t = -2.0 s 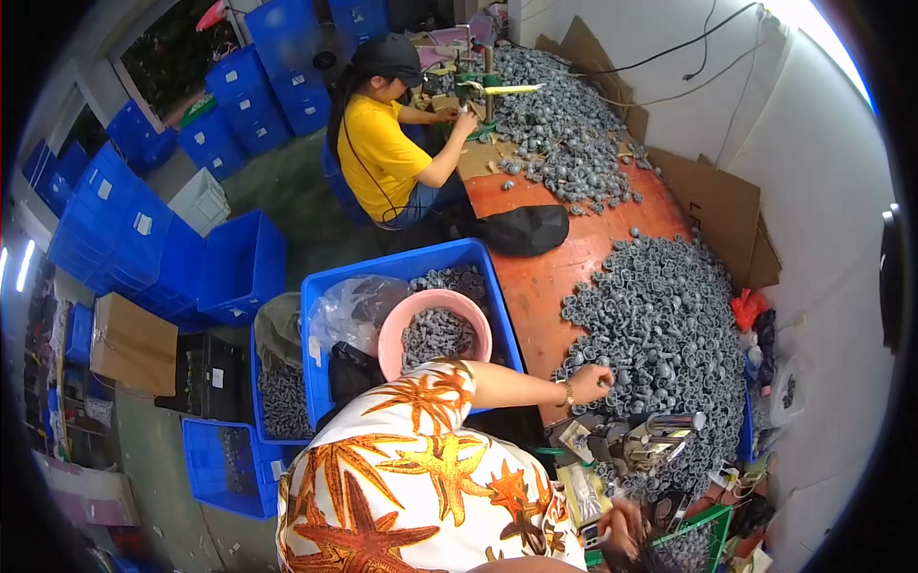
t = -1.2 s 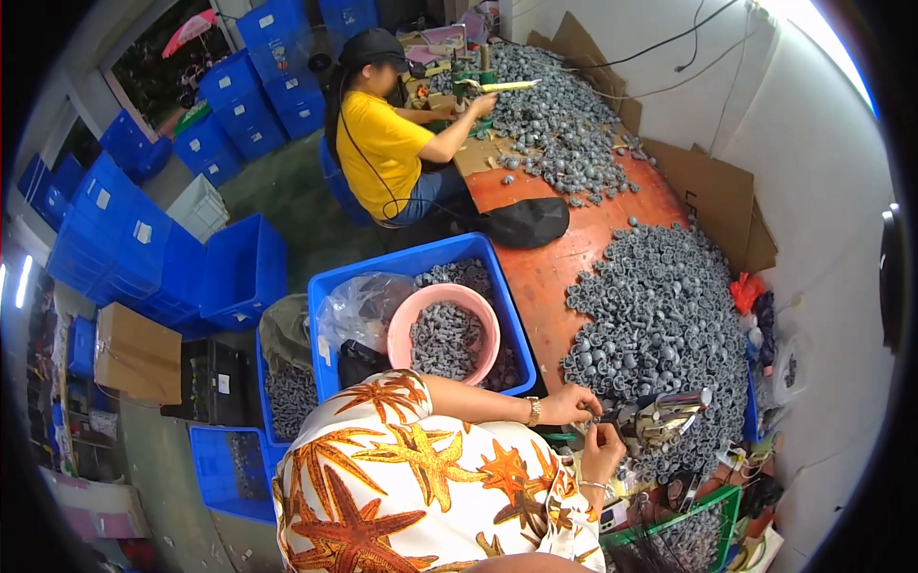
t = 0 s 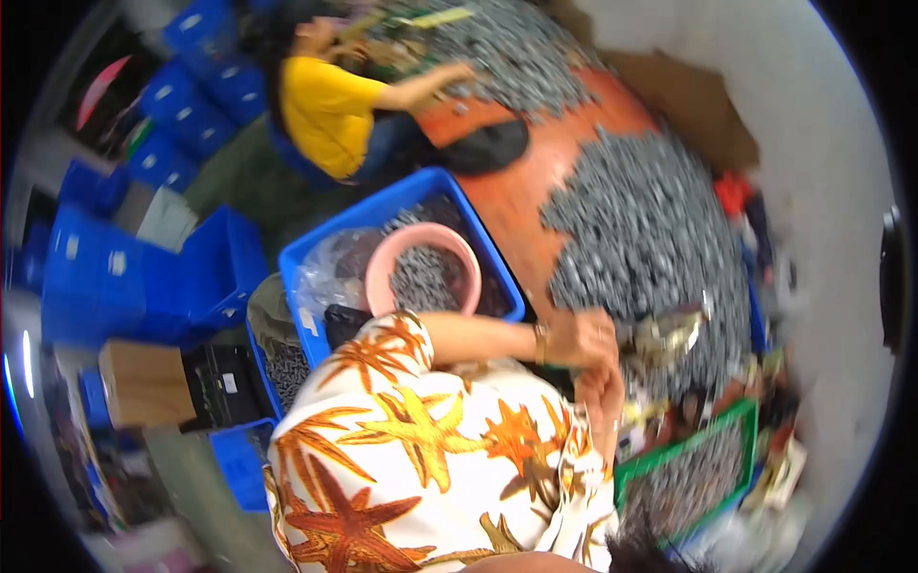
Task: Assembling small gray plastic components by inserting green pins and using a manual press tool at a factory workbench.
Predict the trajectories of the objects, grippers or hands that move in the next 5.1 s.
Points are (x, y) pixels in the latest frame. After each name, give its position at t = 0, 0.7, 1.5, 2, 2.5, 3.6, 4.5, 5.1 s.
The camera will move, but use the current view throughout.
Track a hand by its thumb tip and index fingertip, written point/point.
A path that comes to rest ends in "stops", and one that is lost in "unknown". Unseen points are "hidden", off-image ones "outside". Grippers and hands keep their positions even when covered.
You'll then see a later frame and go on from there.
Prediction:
press lever with red knob: (677, 329) (677, 329) (677, 329) (683, 349) (624, 394) (677, 320) stops
gray plastic piece with wire: (588, 361) (574, 352) (585, 346) (580, 332) (561, 332) (514, 294) hidden hidden
left hand: (609, 360)/(609, 360) (568, 359)/(577, 351) (577, 342)/(581, 336) (573, 340)/(576, 335) (561, 341)/(554, 338) (520, 296)/(522, 296) (559, 257)/(563, 243) (572, 287)/(570, 280)
right hand: (613, 361)/(611, 375) (578, 357)/(577, 355) (614, 367)/(608, 363) (686, 351)/(692, 341) (617, 415)/(633, 404) (680, 465)/(690, 460) (750, 538)/(756, 530) (642, 434)/(640, 431)

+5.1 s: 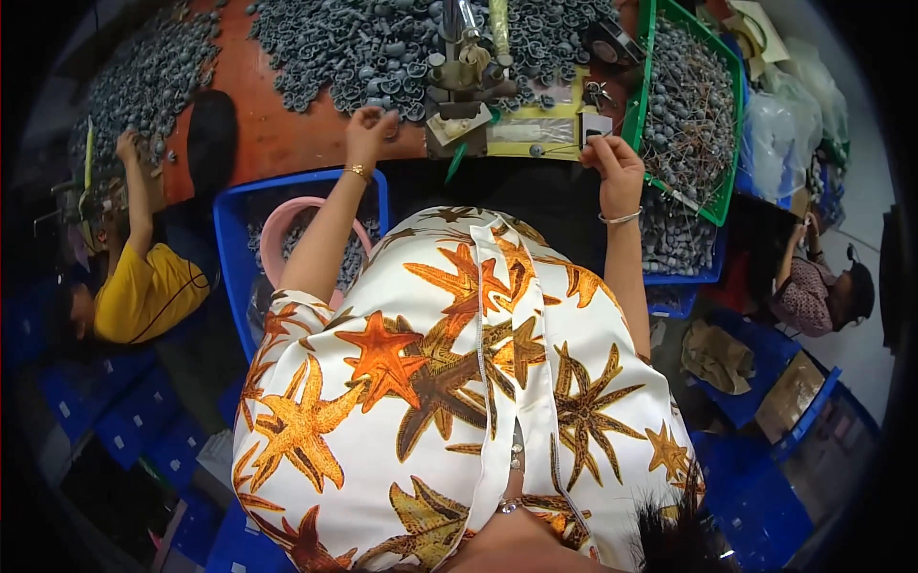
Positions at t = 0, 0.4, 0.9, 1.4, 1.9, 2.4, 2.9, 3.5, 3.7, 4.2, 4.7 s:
gray plastic piece with wire: (536, 150) (521, 163) (517, 152) (530, 152) (537, 205) (486, 189) (481, 185) (458, 158) (456, 158) (459, 178) (457, 144)
small gray plastic cap: hidden hidden hidden hidden (361, 37) (422, 135) (424, 131) (437, 131) (438, 135) (456, 143) (454, 135)
left hand: (391, 110)/(384, 107) (449, 126)/(441, 113) (450, 128)/(446, 114) (439, 114)/(433, 98) (371, 43)/(367, 36) (422, 143)/(419, 133) (438, 147)/(422, 120) (448, 144)/(432, 108) (444, 145)/(431, 109) (446, 142)/(451, 136) (442, 137)/(435, 120)
right hand: (605, 140)/(599, 139) (572, 143)/(565, 143) (567, 141)/(560, 142) (572, 140)/(568, 144) (567, 164)/(561, 177) (461, 153)/(469, 168) (450, 143)/(453, 157) (450, 135)/(452, 149) (450, 139)/(454, 153) (464, 135)/(460, 148) (467, 130)/(469, 133)

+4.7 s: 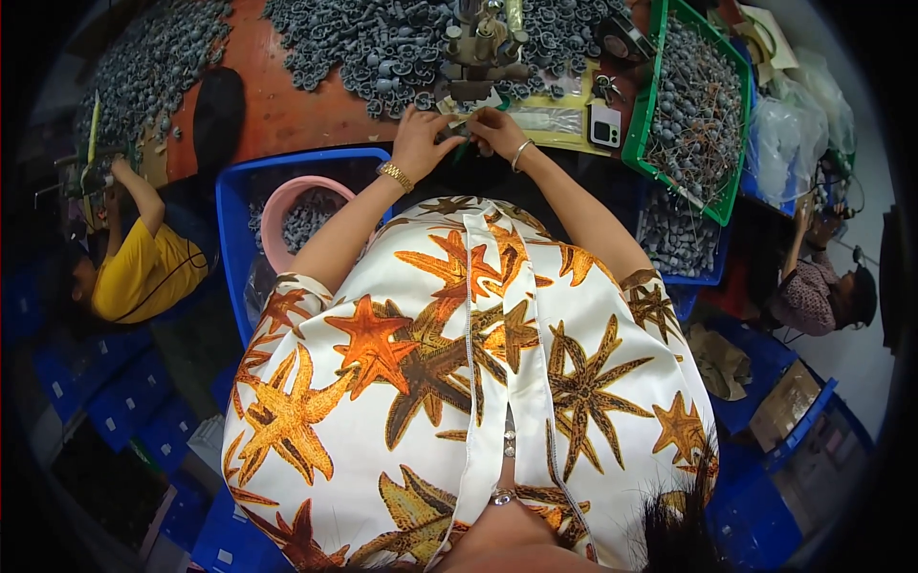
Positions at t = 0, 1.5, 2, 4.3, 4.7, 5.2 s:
press lever with red knob: (515, 13) (525, 123) (505, 11) stops
gray plastic piece with wire: (462, 135) (438, 107) hidden hidden hidden hidden
gray plastic piece with wire: hidden hidden hidden (545, 181) (506, 166) (480, 143)
small gray plastic cap: (459, 126) (436, 103) hidden hidden hidden hidden
small gray plastic cap: hidden hidden hidden hidden (372, 60) (435, 125)
left hand: (447, 127)/(441, 110) (438, 116)/(433, 113) (220, 98)/(233, 88) (381, 45)/(388, 37) (390, 61)/(383, 54) (429, 129)/(428, 116)
right hand: (473, 121)/(474, 124) (534, 129)/(536, 105) (664, 102)/(669, 97) (535, 145)/(529, 152) (497, 153)/(497, 161) (471, 135)/(480, 139)

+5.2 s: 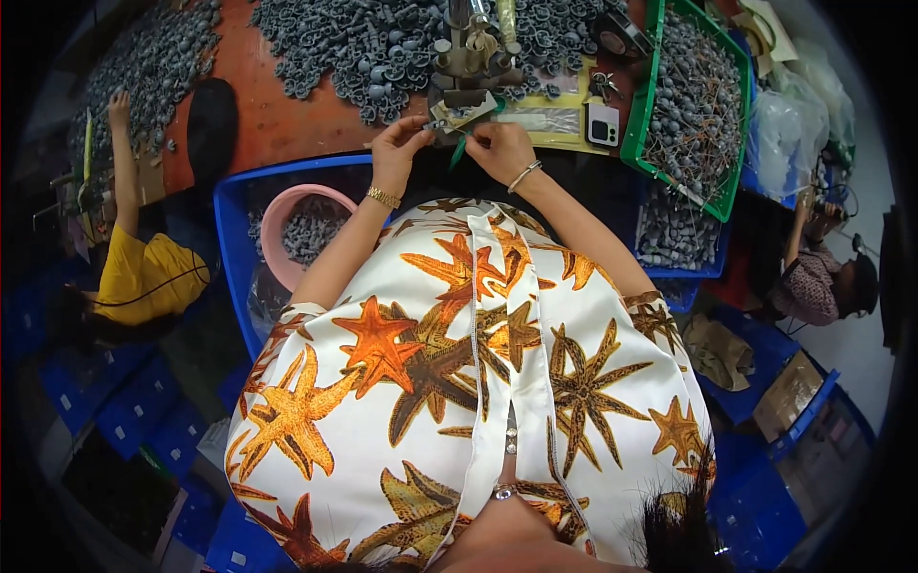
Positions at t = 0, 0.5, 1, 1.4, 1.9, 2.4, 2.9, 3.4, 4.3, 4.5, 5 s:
press lever with red knob: (505, 17) (505, 17) (505, 17) (505, 17) (505, 17) outside (520, 153) (489, 6) stops
gray plastic piece with wire: (480, 146) (471, 170) (469, 127) (470, 159) (457, 124) (467, 105) (461, 91) (450, 154) hidden hidden hidden
small gray plastic cap: (435, 129) (459, 133) (474, 118) (458, 126) (455, 119) (456, 104) (457, 90) hidden hidden hidden hidden
left hand: (428, 133)/(428, 120) (453, 136)/(458, 126) (397, 115)/(398, 110) (458, 135)/(455, 122) (456, 116)/(451, 110) (464, 112)/(460, 113) (461, 106)/(458, 102) (452, 153)/(455, 164) (299, 94)/(291, 91) (296, 106)/(285, 102) (426, 137)/(414, 122)
right hand: (471, 138)/(480, 142) (471, 127)/(471, 145) (479, 115)/(484, 112) (465, 124)/(464, 123) (474, 119)/(478, 122) outside (515, 212)/(514, 202) (630, 26)/(617, 8) (655, 151)/(651, 148) (679, 129)/(676, 128) (687, 110)/(688, 109)

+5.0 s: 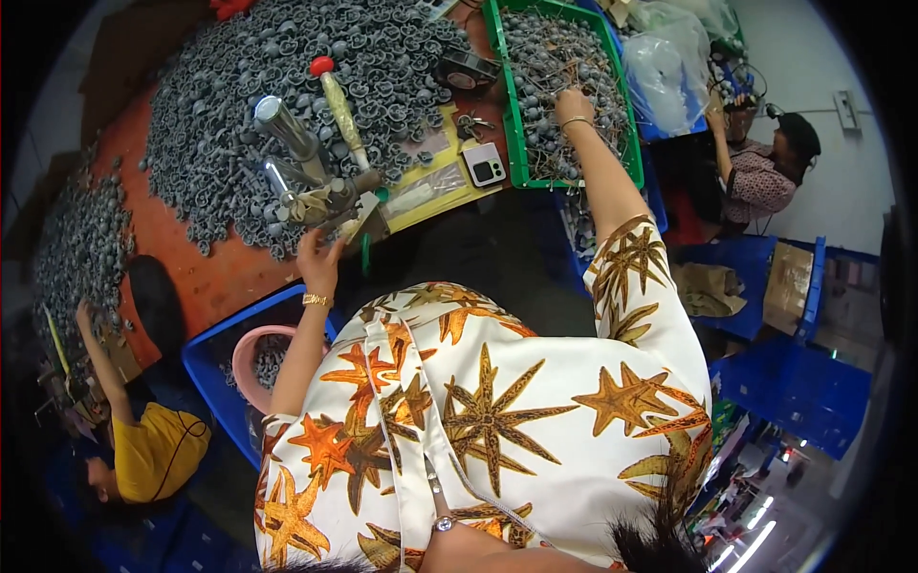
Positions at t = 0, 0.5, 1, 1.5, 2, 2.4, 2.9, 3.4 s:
gray plastic piece with wire: (571, 89) (630, 66) (598, 102) (425, 231) (433, 242) (431, 245) (372, 239) (368, 245)
small gray plastic cap: hidden hidden hidden hidden hidden (286, 165) (327, 244) (328, 243)
left hand: (342, 240)/(327, 231) (356, 223)/(339, 214) (287, 290)/(313, 307) (168, 547)/(270, 562) (281, 202)/(274, 192) (296, 170)/(288, 162) (319, 252)/(316, 240) (325, 252)/(321, 239)
right hand: (564, 100)/(565, 98) (628, 65)/(637, 63) (624, 80)/(615, 82) (456, 162)/(442, 175) (449, 197)/(443, 206) (437, 223)/(433, 231) (361, 243)/(371, 241) (360, 247)/(371, 244)

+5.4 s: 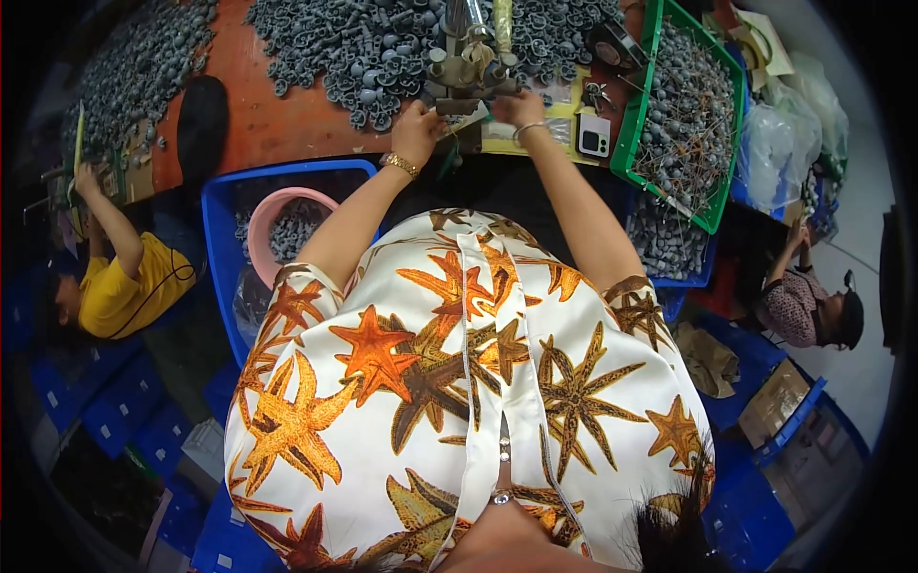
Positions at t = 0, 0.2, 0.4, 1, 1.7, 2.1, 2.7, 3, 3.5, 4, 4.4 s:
press lever with red knob: (502, 21) (511, 22) (522, 153) (502, 10) stops
gray plastic piece with wire: (448, 117) (447, 121) (442, 118) (449, 163) hidden hidden hidden hidden hidden hidden hidden
gray plastic piece with wire: hidden hidden hidden hidden (764, 133) (763, 129) (609, 130) (539, 154) (487, 199) (482, 180) (477, 178)
small gray plastic cap: (442, 113) (444, 117) (439, 115) (397, 143) hidden hidden hidden hidden hidden hidden hidden
left hand: (451, 124)/(451, 117) (451, 122)/(449, 116) (444, 121)/(440, 117) (367, 120)/(379, 126) (337, 87)/(326, 83) (333, 80)/(323, 76) (456, 126)/(452, 114) (408, 99)/(405, 84) (352, 51)/(354, 49) (341, 49)/(342, 49) (336, 57)/(333, 56)
right hand: (496, 97)/(495, 101) (531, 11)/(522, 2) (509, 134)/(515, 122) (673, 128)/(676, 132) (792, 129)/(785, 131) (786, 135)/(779, 129) (640, 106)/(632, 95) (572, 122)/(568, 138) (510, 167)/(504, 169) (484, 156)/(487, 164) (468, 163)/(470, 169)

